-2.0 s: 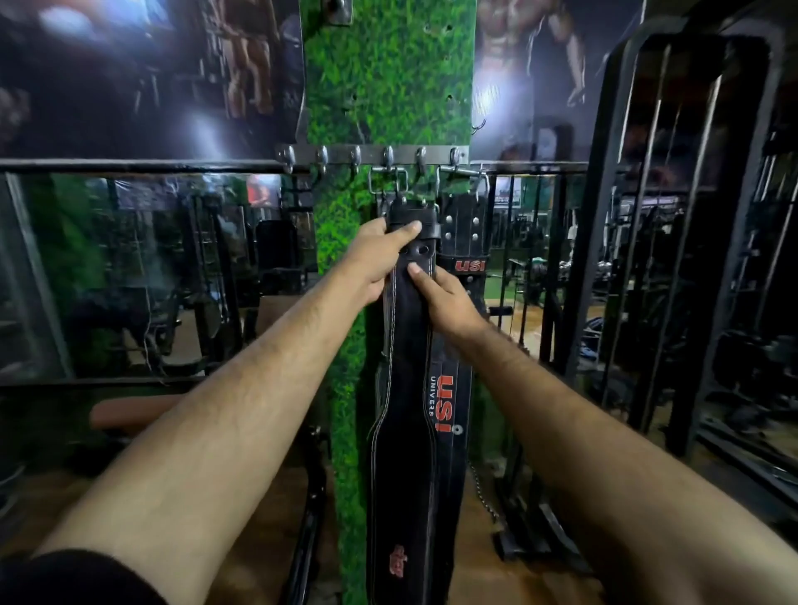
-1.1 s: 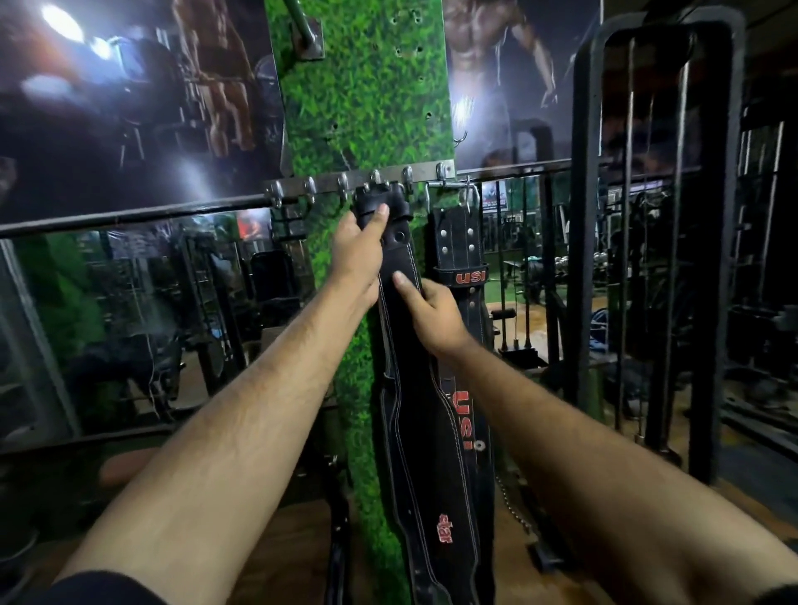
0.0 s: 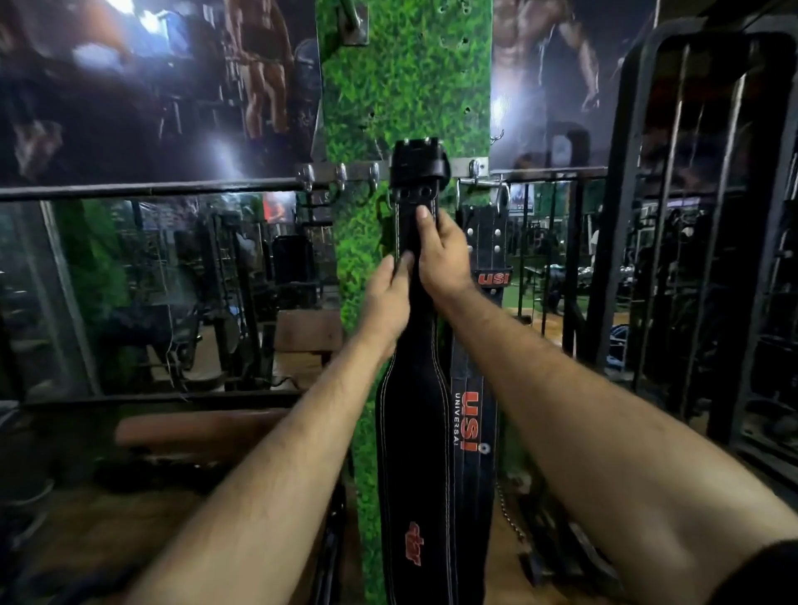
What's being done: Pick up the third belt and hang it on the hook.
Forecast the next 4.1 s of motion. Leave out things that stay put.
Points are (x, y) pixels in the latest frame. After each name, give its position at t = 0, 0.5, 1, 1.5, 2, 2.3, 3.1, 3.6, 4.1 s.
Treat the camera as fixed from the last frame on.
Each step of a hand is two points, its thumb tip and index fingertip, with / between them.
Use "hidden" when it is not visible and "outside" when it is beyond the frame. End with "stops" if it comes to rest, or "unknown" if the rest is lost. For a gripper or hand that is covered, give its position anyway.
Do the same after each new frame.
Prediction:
black leather belt with red Star logo: (414, 412) (441, 379) (439, 387) (416, 391) (446, 431) (449, 450) (413, 413) (449, 379) (448, 375)
left hand: (411, 252)/(420, 256) (423, 356)/(416, 357) (423, 378)/(427, 398) (424, 293)/(418, 307) (400, 186)/(412, 208) (409, 214)/(401, 234) (409, 201)/(415, 220) (422, 183)/(421, 202) (432, 197)/(428, 199)
right hand: (420, 213)/(408, 224) (445, 178)/(435, 202) (472, 183)/(462, 199) (450, 176)/(436, 193) (426, 257)/(414, 276) (432, 272)/(453, 250) (430, 239)/(434, 228) (444, 204)/(438, 204) (454, 224)/(457, 217)

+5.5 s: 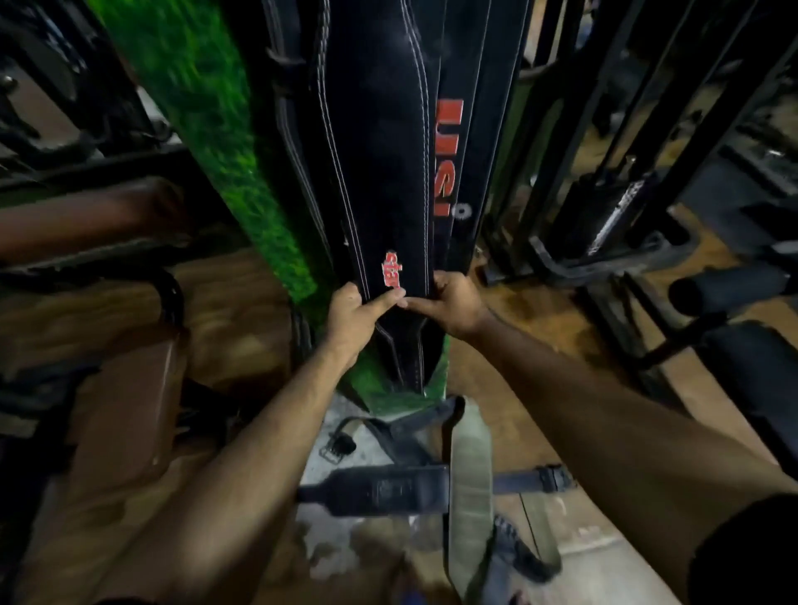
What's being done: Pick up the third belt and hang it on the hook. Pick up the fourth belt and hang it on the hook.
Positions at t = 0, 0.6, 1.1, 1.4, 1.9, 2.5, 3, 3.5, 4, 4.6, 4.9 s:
black leather belt with red Star logo: (380, 162) (413, 183) stops
black Iron Blast belt: (399, 439) (399, 439) (399, 439) (399, 439) (399, 439) (409, 465) (403, 472) (403, 475) (418, 491) (385, 555) (338, 489)
left hand: (403, 295)/(392, 296) (421, 415)/(422, 428) (468, 492)/(474, 490) (456, 501)/(458, 503) (441, 492)/(440, 490) (399, 461)/(398, 464) (389, 466)/(388, 464) (388, 466)/(387, 472) (381, 455)/(387, 437) (230, 364)/(236, 335) (201, 415)/(214, 369)
right hand: (396, 304)/(405, 296) (442, 431)/(446, 433) (502, 488)/(503, 495) (472, 499)/(472, 504) (453, 498)/(454, 497) (415, 471)/(424, 458) (405, 464)/(412, 458) (414, 468)/(417, 459) (400, 428)/(402, 432) (339, 382)/(357, 424) (163, 113)/(164, 95)

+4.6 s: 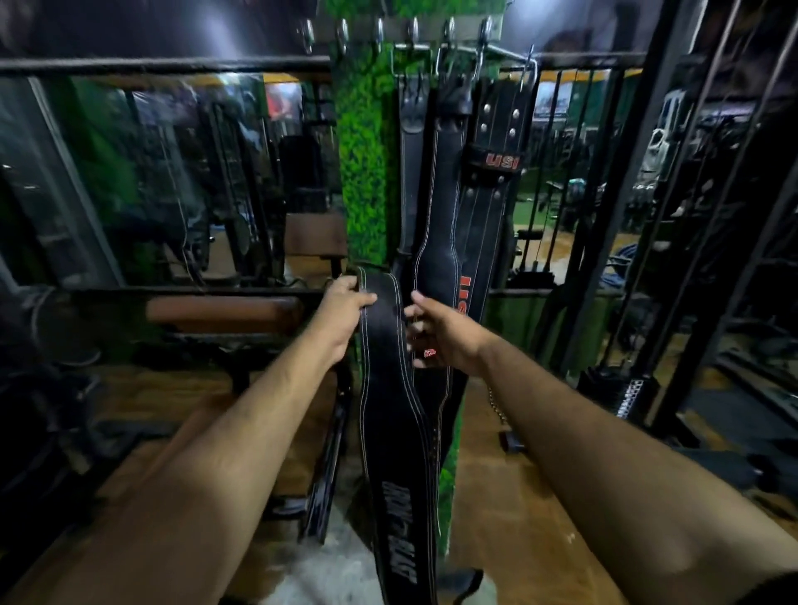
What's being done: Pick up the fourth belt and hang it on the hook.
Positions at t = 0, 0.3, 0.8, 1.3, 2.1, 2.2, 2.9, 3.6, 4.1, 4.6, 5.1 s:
black Iron Blast belt: (393, 430) (379, 384) (351, 336) (378, 321) (423, 309) (424, 309) (429, 312) (403, 331) (426, 310) (412, 302) (398, 304)
left hand: (375, 300)/(381, 290) (378, 292)/(382, 286) (354, 186)/(369, 202) (367, 176)/(380, 180) (398, 334)/(394, 332) (401, 287)/(404, 283) (414, 309)/(411, 307) (409, 142)/(405, 165) (421, 128)/(425, 131) (382, 126)/(383, 127) (357, 92)/(354, 112)
right hand: (407, 298)/(406, 319) (393, 239)/(387, 237) (363, 185)/(368, 176) (366, 143)/(376, 141) (443, 89)/(450, 81) (442, 91)/(447, 83) (435, 109)/(445, 96) (412, 142)/(415, 163) (431, 165)/(426, 186) (407, 233)/(421, 258) (389, 273)/(394, 279)

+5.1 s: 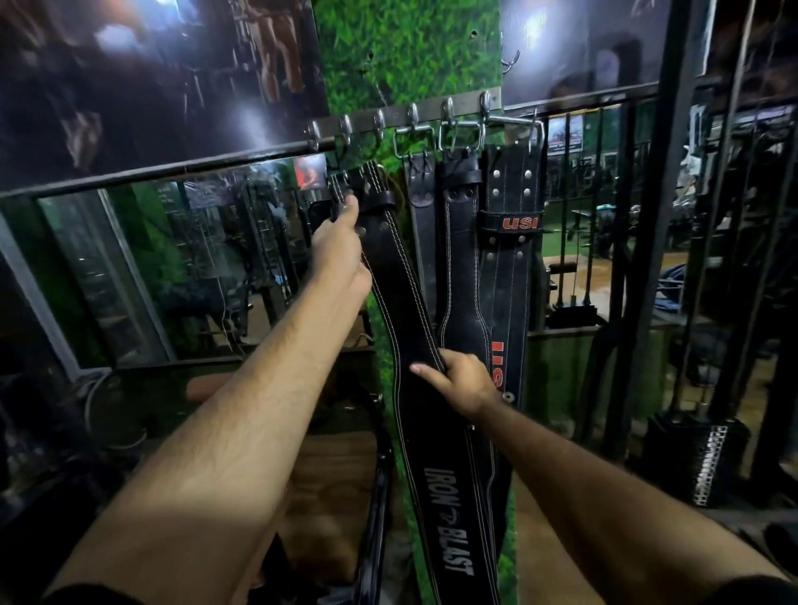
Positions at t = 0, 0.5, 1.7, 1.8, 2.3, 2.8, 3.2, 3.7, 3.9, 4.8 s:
black Iron Blast belt: (426, 399) (406, 417) (432, 379) (433, 368) (409, 332) (402, 343) (405, 343) (403, 357) (406, 360) (408, 369)
left hand: (361, 195)/(363, 209) (360, 227)/(364, 227) (367, 174)/(380, 186) (366, 161)/(379, 174) (367, 137)/(372, 151) (372, 193)/(382, 198) (393, 277)/(397, 279) (404, 404)/(403, 396) (411, 444)/(409, 441) outside
right hand: (412, 365)/(419, 368) (403, 244)/(413, 269) (402, 187)/(405, 180) (397, 177)/(403, 173) (384, 148)/(394, 151) (391, 218)/(388, 223) (396, 274)/(416, 298) (413, 403)/(414, 401) (409, 439)/(415, 441) outside

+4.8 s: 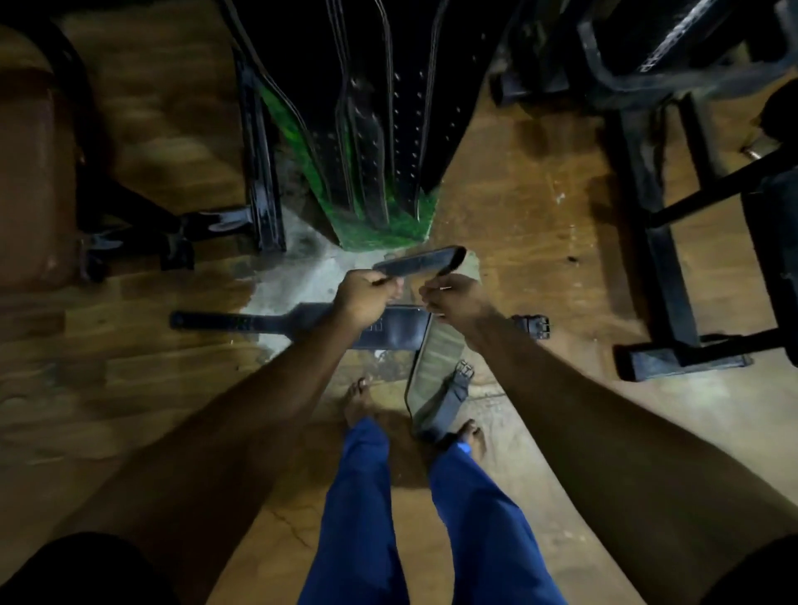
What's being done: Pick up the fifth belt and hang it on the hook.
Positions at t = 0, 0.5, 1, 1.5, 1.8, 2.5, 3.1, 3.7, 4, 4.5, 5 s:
black belt with tan lining: (436, 349) (436, 349) (467, 350) (480, 366) (508, 379) hidden hidden hidden hidden hidden hidden
left hand: (398, 282)/(395, 295) (457, 348)/(459, 350) (460, 384)/(458, 387) (468, 363)/(467, 368) (485, 318)/(485, 325) unknown
right hand: (424, 295)/(427, 298) (483, 350)/(481, 353) (471, 385)/(468, 390) (475, 373)/(475, 375) (492, 335)/(488, 335) unknown

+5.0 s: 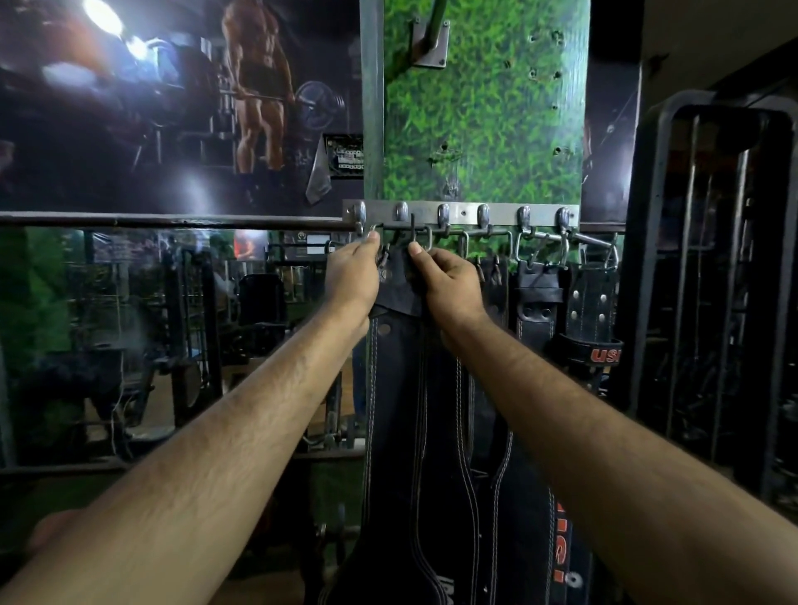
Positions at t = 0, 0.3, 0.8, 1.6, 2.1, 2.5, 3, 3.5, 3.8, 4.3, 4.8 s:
black belt with tan lining: (395, 449) (397, 435) (392, 464) (348, 525) (342, 543) (371, 557) (346, 593) (327, 588) outside outside (404, 508)
left hand: (379, 232)/(394, 245) (374, 224)/(392, 245) (368, 307)/(383, 319) (348, 366)/(350, 399) (345, 473)/(343, 472) (339, 281)/(356, 294) (266, 270)/(297, 306) (241, 260)/(260, 284) (248, 292)/(279, 318) (308, 324)/(323, 334) (377, 237)/(393, 259)
right hand: (412, 245)/(406, 273) (409, 232)/(409, 266) (404, 247)/(399, 275) (386, 235)/(380, 261) (401, 248)/(394, 271) (387, 253)/(373, 296) (329, 511)/(341, 503) (303, 534)/(318, 510) (300, 548)/(336, 546) (360, 330)/(356, 351) (424, 242)/(421, 264)

